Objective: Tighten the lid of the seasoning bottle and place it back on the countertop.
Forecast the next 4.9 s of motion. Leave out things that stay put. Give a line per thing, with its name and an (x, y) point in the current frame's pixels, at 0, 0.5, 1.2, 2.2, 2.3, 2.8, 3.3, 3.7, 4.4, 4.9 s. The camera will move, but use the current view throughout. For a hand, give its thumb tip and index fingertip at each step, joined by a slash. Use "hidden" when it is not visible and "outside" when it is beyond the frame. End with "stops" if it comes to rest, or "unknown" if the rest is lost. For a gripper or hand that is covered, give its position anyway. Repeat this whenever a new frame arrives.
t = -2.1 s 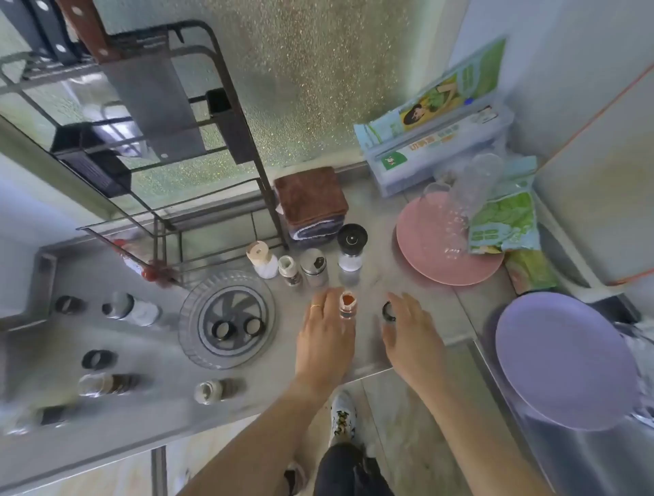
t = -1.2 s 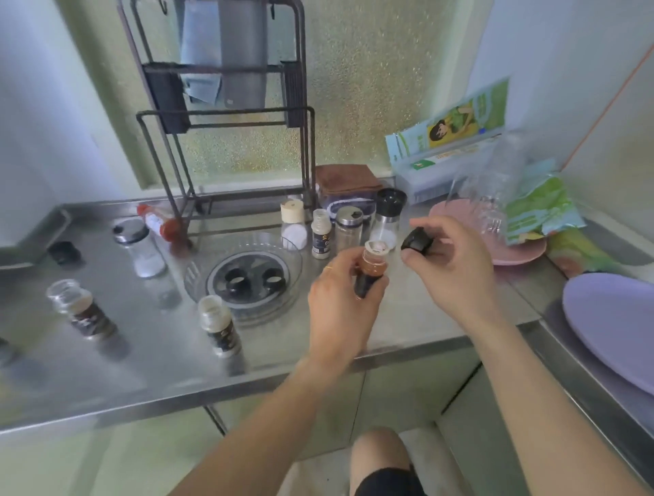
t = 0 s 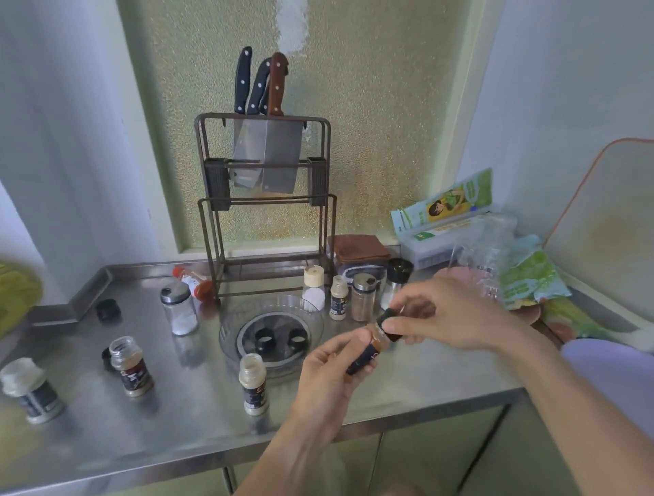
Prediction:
orange spice bottle with dark label: (370, 350) (373, 353) (373, 373) (371, 370) (373, 363) (395, 339) stops
black bottle cap: (389, 324) (394, 331) (387, 338) (384, 334) (383, 330) (403, 318) stops
black bottle cap: (297, 339) (297, 339) (297, 339) (297, 339) (297, 339) (297, 339) (297, 339) (294, 333) (374, 267) (372, 263)
left hand: (366, 338)/(376, 336) (371, 343)/(379, 341) (374, 361)/(384, 353) (380, 359)/(381, 345) (384, 360)/(377, 343) (404, 336)/(394, 329) (355, 356)/(355, 337) (303, 374)/(308, 356) (335, 297)/(335, 266) (352, 290)/(334, 277)
right hand: (385, 331)/(385, 315) (387, 335)/(388, 324) (380, 348)/(376, 329) (388, 348)/(390, 327) (385, 343)/(390, 324) (402, 331)/(403, 316) (375, 313)/(380, 299) (285, 346)/(285, 319) (365, 278)/(362, 257) (371, 274)/(370, 250)

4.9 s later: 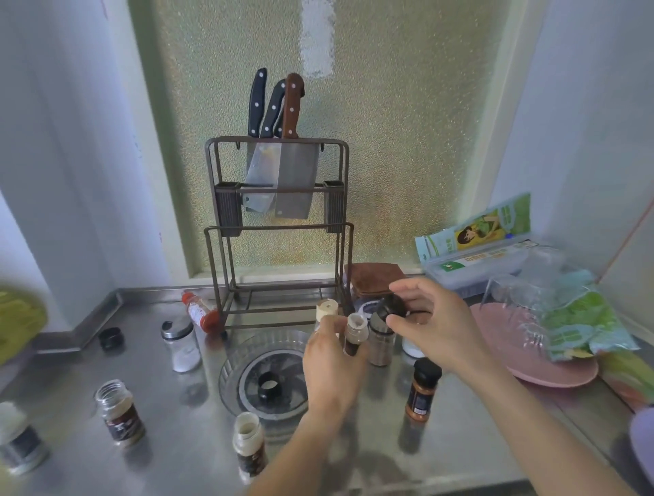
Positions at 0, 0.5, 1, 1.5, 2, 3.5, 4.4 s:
pale seasoning bottle with dark label: (354, 335) (369, 380) (365, 407) (363, 420) (368, 430) (367, 404) (367, 404)
black bottle cap: (392, 307) (387, 361) (384, 388) (383, 403) (389, 409) hidden (378, 367)
cream seasoning bottle with dark label: (249, 446) (249, 446) (249, 446) (249, 446) (249, 446) hidden (258, 417)
black bottle cap: (269, 386) (269, 386) (269, 386) (269, 386) (269, 386) hidden (253, 348)
left hand: (368, 337)/(348, 320) (374, 397)/(361, 375) (357, 404)/(370, 391) (359, 416)/(369, 401) (366, 431)/(375, 409) (306, 407)/(310, 369) (268, 434)/(254, 403)
right hand: (390, 322)/(389, 293) (403, 371)/(371, 339) (369, 375)/(378, 372) (370, 388)/(377, 384) (376, 402)/(382, 389) (321, 364)/(312, 335) (243, 366)/(261, 341)

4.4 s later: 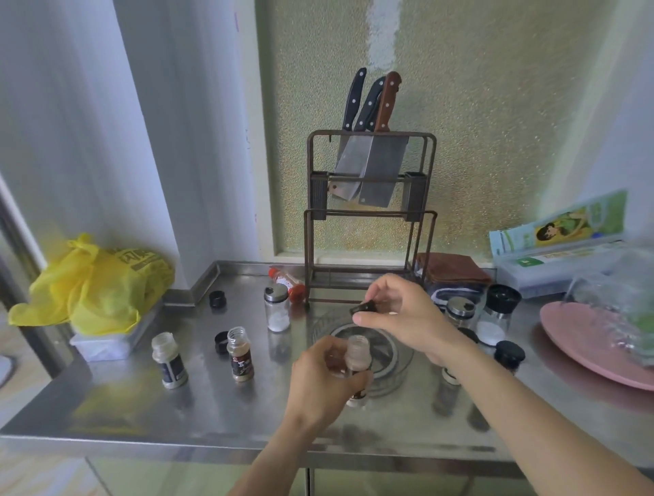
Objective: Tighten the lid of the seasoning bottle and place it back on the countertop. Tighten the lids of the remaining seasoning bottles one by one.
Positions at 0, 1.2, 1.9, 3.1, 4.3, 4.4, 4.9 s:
cream seasoning bottle with dark label: (358, 368) (402, 357) (412, 368) (435, 386) stops
black bottle cap: (363, 308) (420, 329) (429, 338) (442, 359) stops
brown seasoning bottle with dark label: (240, 355) (240, 355) (240, 355) (240, 355) (221, 358) (240, 349) (334, 345)
black bottle cap: (222, 342) (222, 342) (222, 342) (222, 342) (223, 294) (240, 305) (354, 310)
left hand: (371, 380)/(357, 355) (407, 353)/(407, 341) (417, 368)/(414, 347) (269, 376)/(274, 349) (237, 364)/(225, 353) (258, 358)/(248, 346) (348, 354)/(341, 331)
right hand: (354, 321)/(368, 304) (420, 338)/(409, 319) (423, 355)/(412, 331) (305, 354)/(302, 324) (217, 309)/(218, 294) (236, 318)/(241, 301) (351, 320)/(342, 307)

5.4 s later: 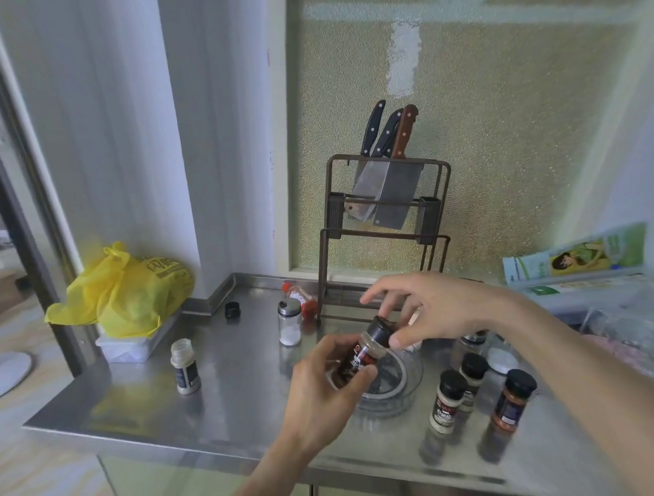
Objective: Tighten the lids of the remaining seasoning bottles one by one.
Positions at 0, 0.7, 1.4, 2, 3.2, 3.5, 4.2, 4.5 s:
brown seasoning bottle with dark label: (359, 360) (356, 369) (323, 387) (320, 400) stops
black bottle cap: (381, 331) (376, 342) (327, 362) (323, 375) stops
beige seasoning bottle with dark label: (185, 367) (185, 367) (185, 367) (185, 367) (204, 345) (288, 328) (402, 361) (410, 362)
black bottle cap: (232, 310) (232, 310) (232, 310) (232, 310) (216, 290) (302, 290) (424, 317) (426, 326)
left hand: (371, 369)/(367, 343) (368, 378)/(359, 356) (339, 393)/(315, 382) (226, 383)/(216, 372) (221, 354)/(202, 337) (300, 337)/(295, 321) (401, 332)/(432, 344) (415, 348)/(420, 343)
right hand: (381, 339)/(366, 312) (370, 358)/(358, 328) (321, 370)/(320, 347) (269, 348)/(274, 319) (201, 303)/(213, 292) (314, 310)/(289, 279) (435, 334)/(409, 309) (427, 341)/(410, 323)

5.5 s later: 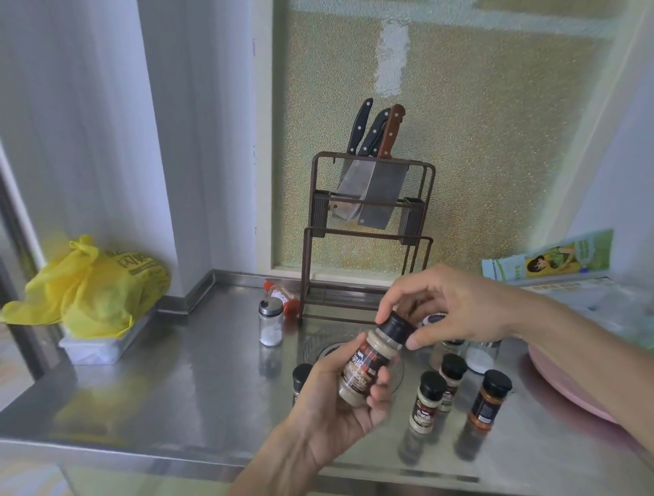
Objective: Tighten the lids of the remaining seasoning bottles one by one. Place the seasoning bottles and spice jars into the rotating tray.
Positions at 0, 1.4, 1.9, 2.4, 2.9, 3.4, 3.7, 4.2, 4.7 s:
beige seasoning bottle with dark label: (368, 365) (306, 344) (253, 378) (256, 383) stops
black bottle cap: (396, 328) (320, 314) (256, 354) stops
squeeze bottle with red nozzle: (283, 300) (283, 300) (283, 300) (283, 300) (281, 295) (271, 286) (268, 255) (331, 306) (336, 320)
left hand: (373, 338)/(399, 363) (326, 347)/(298, 336) (257, 378)/(253, 359) (238, 389)/(249, 361) (274, 280)/(263, 289) (281, 281)/(268, 286) (279, 255)/(261, 242) (339, 307)/(330, 287) (320, 315)/(324, 295)
right hand: (406, 343)/(380, 317) (308, 331)/(304, 305) (257, 359)/(256, 339) (252, 366)/(259, 333) (285, 303)/(288, 300) (278, 277)/(283, 271) (275, 261)/(289, 242) (333, 316)/(337, 291) (338, 329)/(346, 308)

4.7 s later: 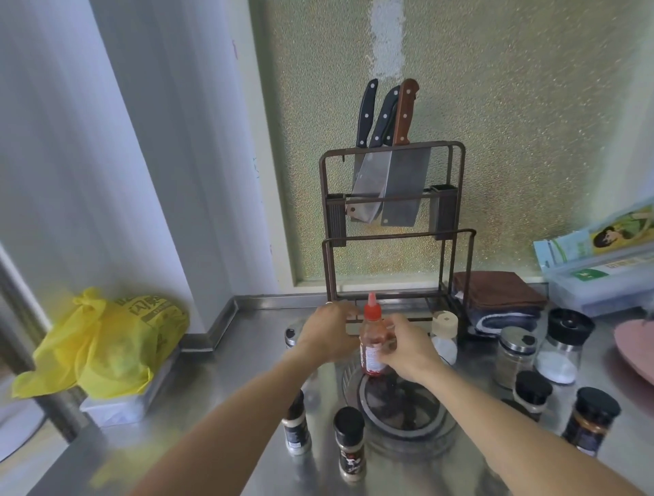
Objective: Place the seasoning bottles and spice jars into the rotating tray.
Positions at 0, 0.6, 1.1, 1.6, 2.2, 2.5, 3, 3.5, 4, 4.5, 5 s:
squeeze bottle with red nozzle: (374, 341) (371, 337) (384, 326) stops
glass salt shaker with metal lid: (294, 340) (314, 344) (364, 362) (366, 367) (389, 359) stops
white shaker with cream lid: (443, 337) (443, 337) (443, 337) (443, 337) (443, 341) (447, 325) (413, 352) (418, 364) (418, 352) stops
glass jar of brown spice with metal lid: (515, 356) (515, 356) (515, 356) (515, 356) (515, 356) (515, 356) (515, 356) (512, 354) (509, 353) (459, 331) (439, 361)
left hand: (355, 339)/(356, 314) (322, 349)/(316, 312) (368, 373)/(364, 330) (361, 354)/(358, 314) (432, 327)/(431, 322) (447, 317)/(442, 326) (404, 343)/(408, 338) (421, 329)/(420, 320) (489, 348)/(497, 356) (437, 324)/(449, 329) (418, 352)/(422, 356)
right hand: (379, 353)/(384, 326) (347, 347)/(356, 320) (358, 375)/(364, 320) (385, 367)/(390, 347) (450, 335)/(458, 318) (451, 320)/(456, 310) (414, 338)/(417, 337) (475, 324)/(470, 301) (515, 361)/(515, 323) (463, 330)/(468, 294) (439, 359)/(443, 327)

